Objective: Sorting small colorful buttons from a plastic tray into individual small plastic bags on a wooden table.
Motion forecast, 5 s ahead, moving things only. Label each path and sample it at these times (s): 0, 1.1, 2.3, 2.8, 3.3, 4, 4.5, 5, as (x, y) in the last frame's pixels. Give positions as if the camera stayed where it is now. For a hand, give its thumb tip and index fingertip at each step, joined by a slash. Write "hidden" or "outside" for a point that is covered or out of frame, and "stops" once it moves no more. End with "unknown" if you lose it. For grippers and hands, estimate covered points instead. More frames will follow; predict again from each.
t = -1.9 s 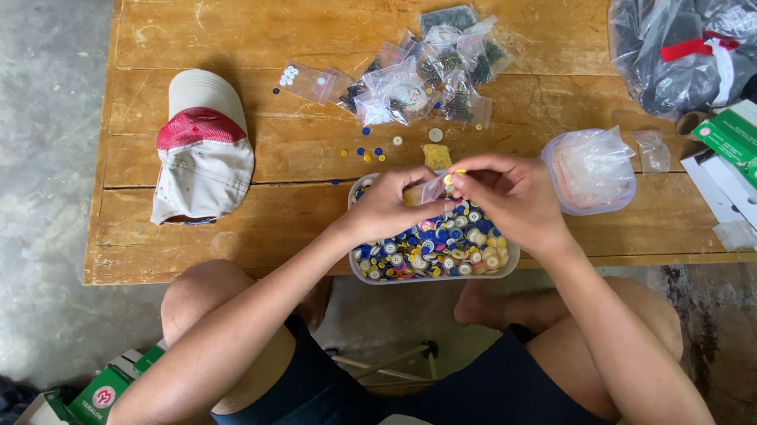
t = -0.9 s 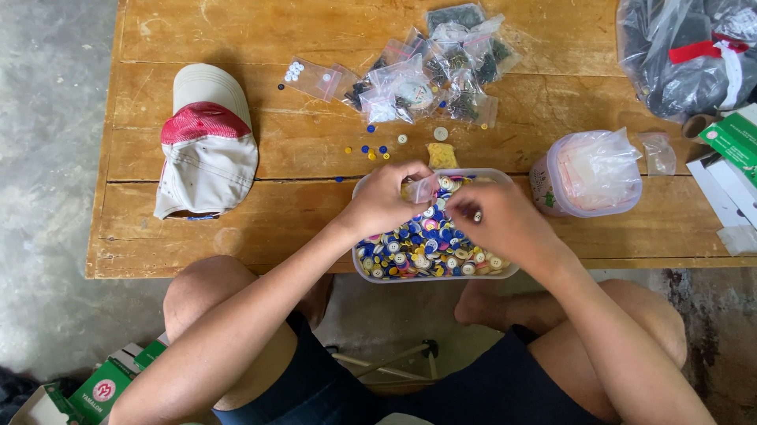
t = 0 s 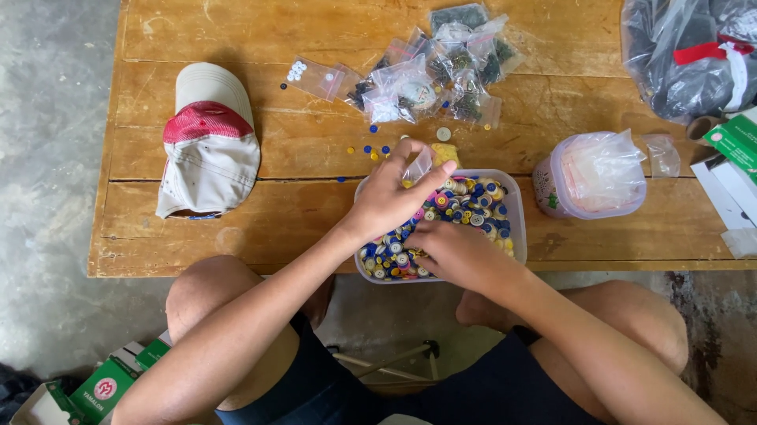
small clear zip bag of yellow buttons: (414, 169) (415, 170) (414, 175) (412, 164) (430, 185) (432, 194) (434, 197) (433, 189)
few small yellow buttons: hidden hidden (446, 197) (447, 181) (463, 170) (448, 184) (447, 190) hidden
left hand: (454, 165)/(435, 159) (449, 164)/(431, 150) (450, 183)/(441, 161) (442, 156)/(437, 152) (462, 213)/(445, 181) (460, 221)/(444, 189) (455, 224)/(440, 193) (460, 214)/(445, 191)
right hand: (418, 263)/(409, 251) (418, 268)/(405, 252) (447, 195)/(440, 180) (465, 182)/(448, 171) (485, 171)/(467, 158) (454, 184)/(451, 171) (453, 191)/(446, 176) (467, 176)/(452, 165)

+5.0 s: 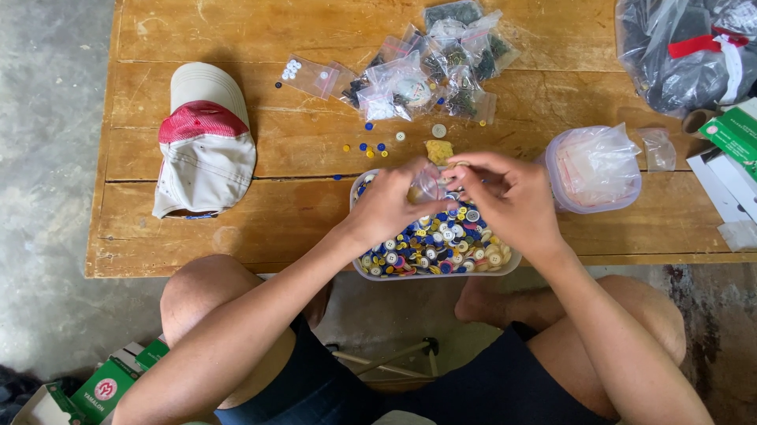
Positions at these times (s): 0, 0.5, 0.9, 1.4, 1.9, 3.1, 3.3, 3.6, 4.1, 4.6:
small clear zip bag of yellow buttons: (426, 185) (394, 164) (385, 158) (389, 153) (384, 153) (404, 161) (400, 165) (376, 167) (385, 185) (399, 220)
left hand: (453, 209)/(438, 187) (401, 126)/(419, 155) (388, 114)/(392, 136) (414, 149)/(407, 140) (401, 135)/(382, 132) (419, 137)/(414, 150) (410, 140)/(414, 159) (398, 149)/(399, 165) (414, 189)/(392, 165) (425, 220)/(413, 217)
right hand: (459, 172)/(444, 160) (453, 199)/(448, 182) (426, 206)/(430, 201) (390, 240)/(383, 206) (429, 231)/(422, 219) (364, 261)/(364, 206) (363, 259)/(360, 208) (393, 249)/(371, 216) (452, 233)/(423, 217) (483, 241)/(457, 232)

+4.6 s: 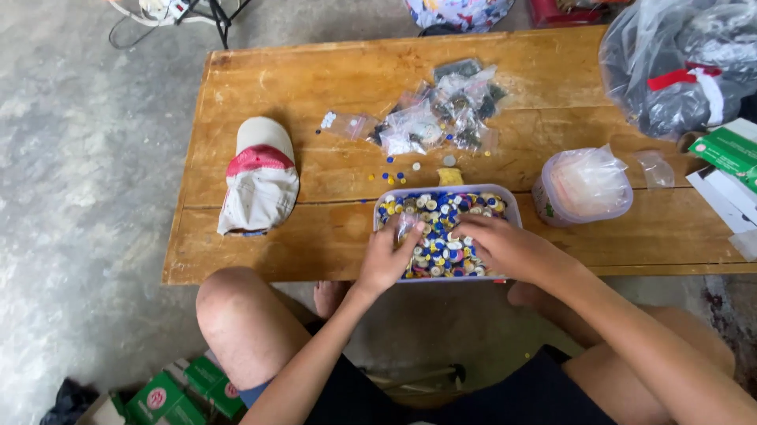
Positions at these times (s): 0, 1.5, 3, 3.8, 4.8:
small clear zip bag of yellow buttons: (406, 228) (394, 206) (409, 226) (414, 230) (382, 212)
plastic tray of colorful buttons: (447, 234) (415, 247) stops
left hand: (425, 225)/(419, 227) (416, 209)/(399, 193) (423, 226)/(420, 219) (424, 240)/(416, 222) (404, 203)/(386, 194)
right hand: (475, 244)/(454, 238) (420, 247)/(423, 243) (444, 238)/(440, 240) (450, 212)/(442, 205) (442, 242)/(440, 235)

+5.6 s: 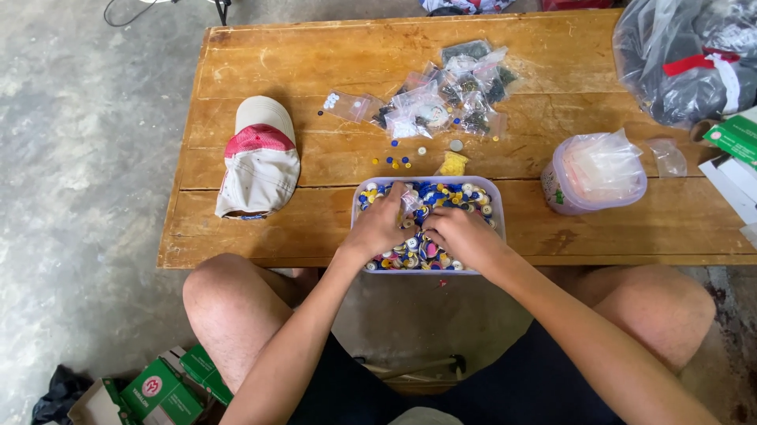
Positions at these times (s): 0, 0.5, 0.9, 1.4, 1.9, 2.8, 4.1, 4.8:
small clear zip bag of yellow buttons: (408, 203) (407, 204) (408, 215) (423, 213) (400, 195) (424, 213) stops
small yellow button: hidden hidden hidden hidden hidden hidden (442, 224) (436, 206)
left hand: (416, 233)/(408, 202) (425, 215)/(423, 198) (423, 220)/(425, 209) (433, 218)/(435, 204) (421, 194)/(411, 191) (436, 222)/(429, 211) (423, 229)/(421, 210) (434, 222)/(431, 211)
right hand: (429, 233)/(427, 233) (435, 216)/(429, 207) (442, 204)/(438, 192) (443, 207)/(428, 202) (439, 219)/(437, 213) (454, 221)/(450, 225) (436, 231)/(433, 226) (446, 209)/(434, 201)

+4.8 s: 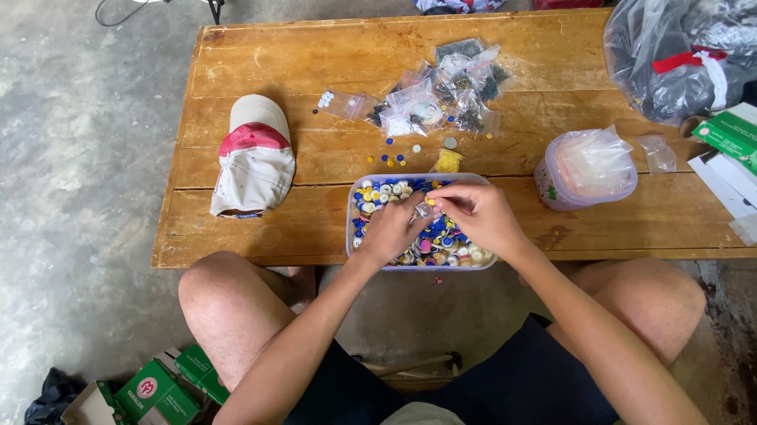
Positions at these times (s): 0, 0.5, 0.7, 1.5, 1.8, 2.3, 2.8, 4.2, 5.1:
small clear zip bag of yellow buttons: (420, 211) (417, 208) (417, 207) (377, 182) (389, 212) (392, 220) (391, 210) (389, 203) (391, 200)
left hand: (429, 218)/(426, 207) (429, 215)/(430, 198) (432, 215)/(433, 196) (398, 183)/(377, 175) (395, 226)/(394, 207) (398, 239)/(397, 210) (405, 224)/(409, 209) (406, 206)/(397, 203) (406, 204)/(402, 201)
right hand: (441, 205)/(429, 197) (440, 204)/(425, 197) (436, 201)/(425, 196) (423, 224)/(421, 218) (414, 240)/(408, 238) (409, 241)/(406, 234) (415, 227)/(408, 218) (406, 244)/(405, 241) (426, 202)/(422, 195)

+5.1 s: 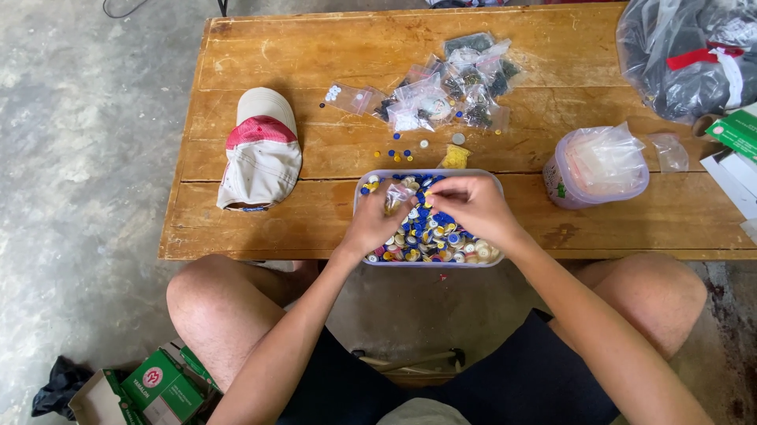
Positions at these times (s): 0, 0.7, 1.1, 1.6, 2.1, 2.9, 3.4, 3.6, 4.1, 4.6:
small clear zip bag of yellow buttons: (397, 197) (412, 203) (382, 176) (391, 185) (402, 191) stops
small green button: hidden hidden hidden hidden (419, 220) (427, 209) (433, 202) (433, 200) (436, 199) hidden
left hand: (412, 202)/(408, 198) (432, 209)/(424, 197) (394, 182)/(394, 165) (412, 181)/(401, 176) (405, 206)/(400, 189) (403, 195)/(383, 180) (414, 206)/(404, 181) (413, 202)/(404, 182) (421, 204)/(403, 176) (413, 199)/(405, 179)
right hand: (433, 200)/(429, 193) (432, 193)/(415, 187) (413, 239)/(404, 240) (429, 230)/(428, 216) (419, 225)/(419, 216) (437, 207)/(429, 200) (435, 213)/(422, 195) (434, 212)/(422, 195) (432, 206)/(428, 194) (438, 206)/(425, 199)

